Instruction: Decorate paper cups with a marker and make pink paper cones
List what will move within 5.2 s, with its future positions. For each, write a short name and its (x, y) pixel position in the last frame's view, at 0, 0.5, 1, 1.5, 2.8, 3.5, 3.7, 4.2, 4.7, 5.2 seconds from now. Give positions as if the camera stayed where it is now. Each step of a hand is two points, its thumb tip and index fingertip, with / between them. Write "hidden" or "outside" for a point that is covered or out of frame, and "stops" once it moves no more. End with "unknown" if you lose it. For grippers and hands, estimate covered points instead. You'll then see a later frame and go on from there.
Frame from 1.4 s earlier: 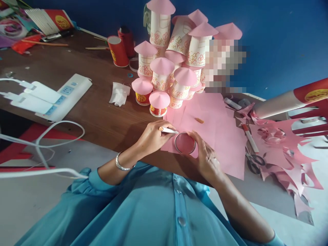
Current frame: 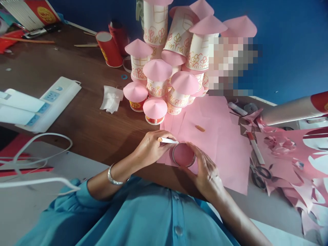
white marker pen: (168, 141) (162, 149) (163, 175) (162, 184) (207, 122) (202, 123) (203, 123) (206, 128) (206, 130) (202, 133)
orange marker cap: (200, 128) (200, 128) (200, 128) (200, 128) hidden hidden (216, 126) (223, 127) (222, 128) (218, 133)
thin tape ring: (183, 155) (185, 158) (186, 159) (185, 158) (209, 157) stops
left hand: (176, 144)/(177, 142) (170, 150)/(171, 149) (167, 166)/(171, 167) (167, 171)/(172, 171) (212, 124)/(205, 120) (207, 126)/(197, 121) (208, 125)/(198, 121) (210, 130)/(202, 126) (208, 130)/(205, 127) (211, 133)/(205, 130)
right hand: (182, 162)/(190, 142) (181, 163)/(189, 144) (181, 164)/(190, 144) (179, 163)/(188, 144) (199, 126)/(198, 125) (210, 130)/(206, 127) (215, 127)/(208, 121) (225, 125)/(218, 124) (223, 127)/(216, 126) (221, 131)/(213, 131)

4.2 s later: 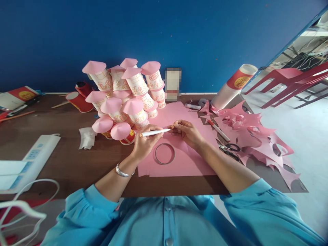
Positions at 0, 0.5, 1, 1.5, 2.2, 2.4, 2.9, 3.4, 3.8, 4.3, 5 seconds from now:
white marker pen: (155, 133) (155, 134) (153, 137) (181, 117) (178, 115) (177, 116) (180, 116) stops
orange marker cap: (173, 126) (171, 128) (167, 132) (192, 118) stops
thin tape ring: (165, 154) (165, 154) (165, 154) (167, 155) (145, 159) (119, 161) (110, 158) stops
pink paper sheet: (182, 155) (182, 155) (182, 155) (182, 155) (182, 155) (182, 155) (182, 155) (187, 151) (188, 149) (187, 169) (187, 170)
left hand: (164, 133)/(161, 131) (164, 133)/(163, 131) (165, 135)/(163, 134) (170, 158)/(170, 141) (144, 168)/(149, 149) (122, 167)/(122, 152) (119, 164)/(118, 152) (146, 170)/(148, 165) (146, 168)/(148, 165) (152, 161)/(165, 172) unknown
right hand: (174, 124)/(175, 126) (173, 126)/(173, 128) (171, 130)/(171, 132) (190, 118)/(187, 117) (181, 122)/(178, 121) (179, 123)/(176, 123) (178, 156)/(181, 154) (190, 170)/(183, 164) (193, 170)/(186, 165) (197, 193)/(189, 188) (235, 153)/(229, 150)

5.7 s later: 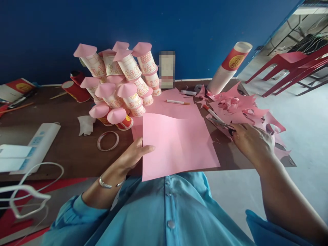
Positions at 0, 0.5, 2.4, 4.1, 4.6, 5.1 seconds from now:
pink paper sheet: (177, 143) (181, 115) (180, 121) stops
black-handled scissors: (227, 127) (255, 121) (187, 159) stops
left hand: (159, 147)/(162, 144) (166, 121)/(166, 120) (166, 128)/(166, 123) (165, 141)/(163, 125) unknown
right hand: (237, 131)/(232, 127) (246, 129)/(250, 120) (189, 164)/(181, 160) (190, 162)/(183, 160) (190, 163)/(183, 161) (189, 164)/(182, 163)

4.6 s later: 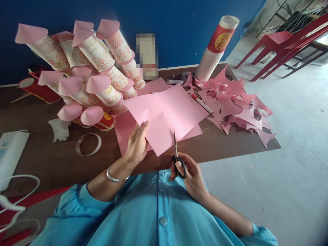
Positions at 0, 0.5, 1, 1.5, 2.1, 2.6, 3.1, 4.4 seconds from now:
pink paper sheet: (166, 115) (167, 115) (166, 116) (166, 117) (162, 116) (164, 116) (163, 114) (172, 111)
black-handled scissors: (176, 156) (176, 156) (176, 157) (175, 157) (173, 152) (174, 150) (174, 146) (176, 136)
right hand: (177, 160)/(171, 158) (176, 161)/(171, 159) (176, 160)/(171, 159) (175, 161)/(170, 162) (171, 155)/(169, 157) (172, 152)/(171, 155) (172, 148)/(172, 153) (174, 138)/(176, 144)

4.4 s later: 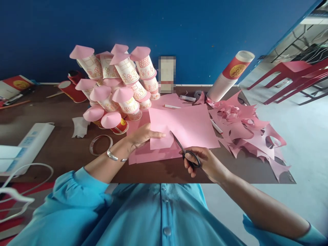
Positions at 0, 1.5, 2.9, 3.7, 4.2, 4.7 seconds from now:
pink paper sheet: (183, 126) (181, 118) (180, 120) (180, 119) (181, 119) (183, 120)
black-handled scissors: (184, 152) (178, 137) (178, 138) stops
left hand: (168, 136)/(168, 130) (165, 127)/(166, 121) (164, 128)/(164, 122) stops
right hand: (183, 154)/(183, 159) (177, 138)/(176, 144) (178, 139)/(178, 146) (178, 139)/(178, 146) (178, 140)/(181, 148) (178, 140)/(181, 149)

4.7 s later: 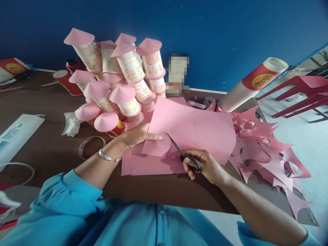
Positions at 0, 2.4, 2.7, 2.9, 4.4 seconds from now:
black-handled scissors: (183, 154) (180, 145) stops
left hand: (165, 139)/(168, 128) (164, 131)/(160, 129) (166, 134)/(160, 129) (166, 135)/(156, 129) (168, 137)/(156, 134)
right hand: (183, 157)/(185, 165) (182, 149)/(180, 152) (178, 150)/(176, 151) stops

